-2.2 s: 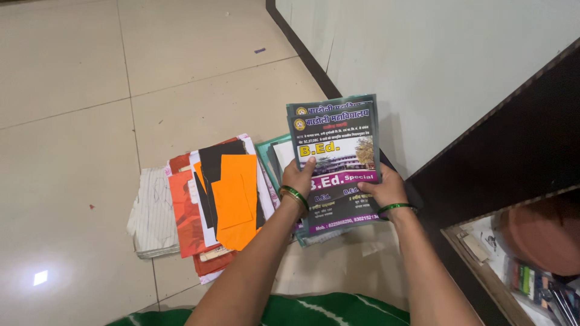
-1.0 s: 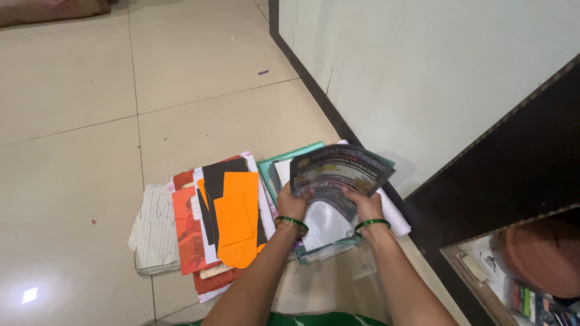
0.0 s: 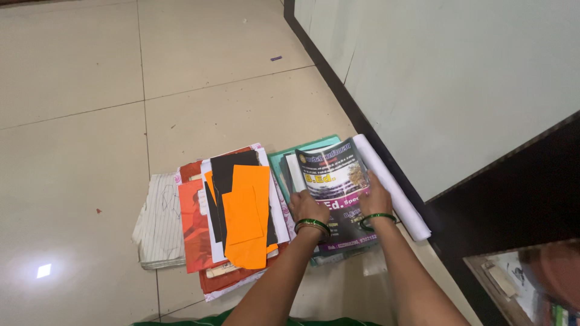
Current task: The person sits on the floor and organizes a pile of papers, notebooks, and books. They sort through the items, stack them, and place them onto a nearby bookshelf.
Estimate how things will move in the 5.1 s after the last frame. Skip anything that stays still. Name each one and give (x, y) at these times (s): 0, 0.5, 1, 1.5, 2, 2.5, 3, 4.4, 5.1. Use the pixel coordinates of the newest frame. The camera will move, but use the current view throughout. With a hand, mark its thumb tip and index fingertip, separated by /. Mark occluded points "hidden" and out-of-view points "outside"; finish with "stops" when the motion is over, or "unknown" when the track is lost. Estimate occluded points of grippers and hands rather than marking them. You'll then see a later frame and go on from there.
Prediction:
stack of B.Ed. flyers: (337, 195) (331, 198) (332, 198) (333, 198) (343, 191) (350, 183) (348, 189) (345, 197) (344, 197)
left hand: (320, 205)/(307, 194) (311, 194)/(285, 186) (310, 193)/(293, 189) (305, 187)/(298, 189) (345, 197)/(313, 174) (354, 204)/(325, 172) (347, 203)/(321, 169) (329, 178)/(320, 146) (325, 184)/(330, 151)
right hand: (359, 193)/(371, 169) (347, 201)/(370, 172) (354, 203)/(370, 178) stops

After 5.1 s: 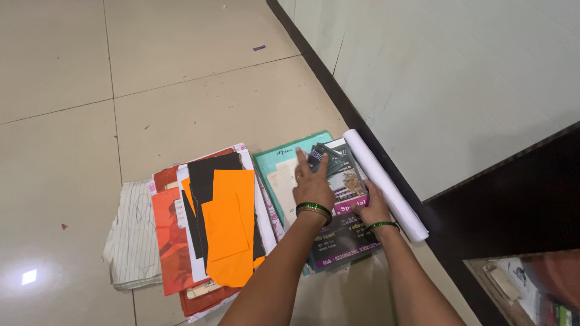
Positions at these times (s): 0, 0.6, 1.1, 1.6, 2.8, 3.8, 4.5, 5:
stack of B.Ed. flyers: (341, 203) (333, 203) (355, 195) (376, 162) (351, 181) (330, 180) (347, 183) (348, 181)
left hand: (320, 190)/(325, 155) (313, 194)/(297, 171) (332, 196)/(323, 167) (338, 162)/(334, 138) (323, 176)/(311, 157) (322, 175)/(313, 153) (318, 175)/(315, 160) (328, 173)/(317, 150)
right hand: (352, 208)/(367, 180) (353, 208)/(367, 180) (372, 196)/(380, 169) (388, 173)/(408, 160) (358, 191)/(380, 178) (333, 186)/(331, 139) (385, 176)/(409, 137) (362, 187)/(374, 172)

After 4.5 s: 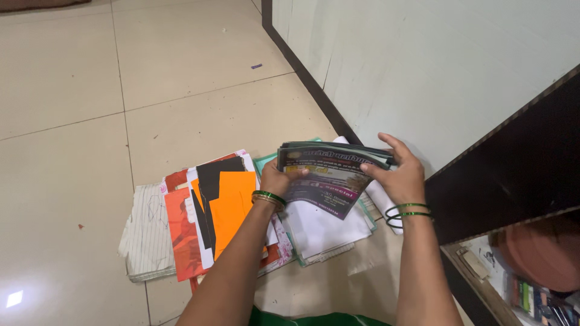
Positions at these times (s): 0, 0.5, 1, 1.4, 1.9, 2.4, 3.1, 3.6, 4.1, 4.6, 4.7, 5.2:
stack of B.Ed. flyers: (331, 177) (332, 175) (331, 173) (345, 171) (412, 204) outside hidden outside outside hidden hidden hidden
left hand: (307, 173)/(303, 160) (314, 170)/(304, 151) (310, 173)/(302, 156) (318, 167)/(303, 154) (361, 175)/(348, 159) (524, 249)/(511, 233) outside outside outside outside outside outside
right hand: (360, 167)/(378, 135) (345, 181)/(354, 168) (339, 189)/(347, 178) (356, 184)/(364, 174) (414, 197)/(417, 175) outside outside outside outside outside outside outside

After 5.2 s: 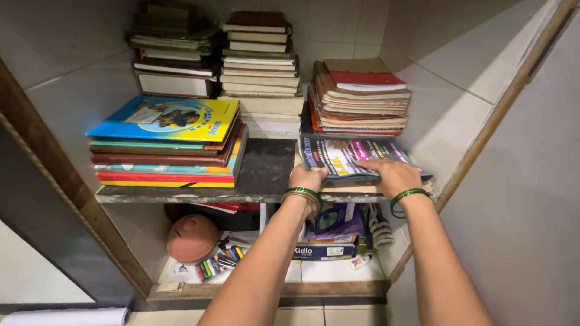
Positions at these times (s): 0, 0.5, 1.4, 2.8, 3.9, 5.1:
stack of B.Ed. flyers: (361, 160) (360, 160) (356, 173) hidden hidden hidden
left hand: (327, 168)/(323, 162) (328, 179)/(302, 157) (262, 179)/(261, 164) outside outside outside
right hand: (364, 184)/(359, 163) (372, 195)/(357, 162) (267, 202)/(268, 158) outside outside outside/(75, 318)

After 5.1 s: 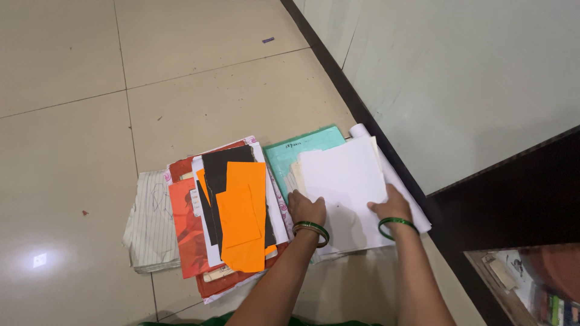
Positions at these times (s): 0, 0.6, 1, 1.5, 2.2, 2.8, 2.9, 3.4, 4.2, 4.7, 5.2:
stack of white papers: (344, 195) (343, 201) (344, 204) (352, 201) (366, 152) (351, 169) (350, 171) (336, 161) (430, 162) outside hidden
left hand: (322, 199)/(293, 191) (320, 191)/(295, 186) (326, 193)/(316, 194) (330, 199)/(324, 180) (327, 164)/(326, 153) (322, 177)/(320, 162) (321, 180)/(319, 167) (314, 170)/(311, 162) (381, 173)/(371, 153) (497, 190)/(502, 168) outside
right hand: (368, 205)/(380, 189) (362, 210)/(382, 196) (363, 215)/(381, 195) (364, 214)/(386, 197) (375, 175)/(382, 166) (366, 186)/(371, 175) (361, 191)/(369, 178) (356, 184)/(362, 170) (529, 227)/(504, 188) outside outside

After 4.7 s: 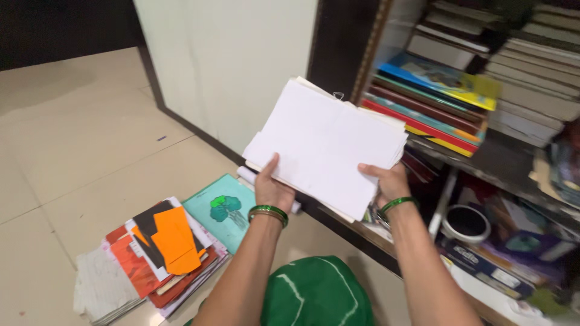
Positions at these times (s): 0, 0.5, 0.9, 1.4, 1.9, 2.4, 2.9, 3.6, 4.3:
stack of white papers: (324, 148) (470, 175) outside outside outside outside outside outside hidden
left hand: (276, 156)/(283, 148) (396, 157)/(402, 146) (512, 177)/(518, 161) outside/(570, 163) outside/(567, 169) outside/(570, 175) outside/(579, 167) (432, 141)/(431, 119) (247, 176)/(246, 167)
right hand: (361, 167)/(365, 153) (515, 191)/(506, 171) outside outside outside outside outside (475, 146)/(492, 127) (284, 179)/(291, 164)

